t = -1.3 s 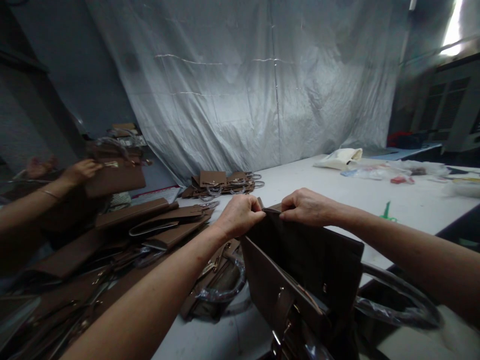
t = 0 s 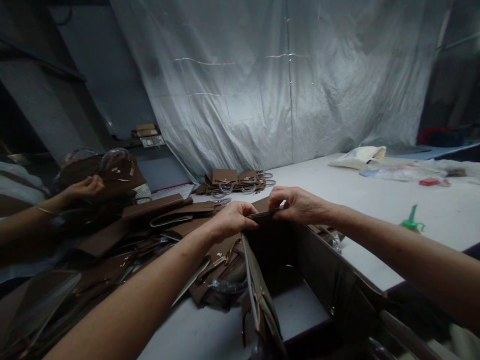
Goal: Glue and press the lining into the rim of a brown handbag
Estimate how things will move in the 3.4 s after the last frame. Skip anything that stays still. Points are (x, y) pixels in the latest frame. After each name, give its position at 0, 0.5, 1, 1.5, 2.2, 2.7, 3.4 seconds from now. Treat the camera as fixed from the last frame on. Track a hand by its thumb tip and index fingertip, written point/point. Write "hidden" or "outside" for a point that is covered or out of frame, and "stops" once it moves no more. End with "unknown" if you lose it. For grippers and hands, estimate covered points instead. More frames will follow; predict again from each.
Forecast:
left hand: (257, 229)/(259, 224) (257, 228)/(257, 224) (258, 229)/(255, 222) (260, 222)/(256, 224) (261, 220)/(258, 223) (268, 215)/(265, 217) (269, 214)/(266, 217)
right hand: (277, 216)/(274, 214) (266, 218)/(264, 218) (262, 217)/(264, 218) (274, 215)/(271, 216) (278, 211)/(277, 211) (276, 206)/(278, 206) (279, 210)/(282, 214)

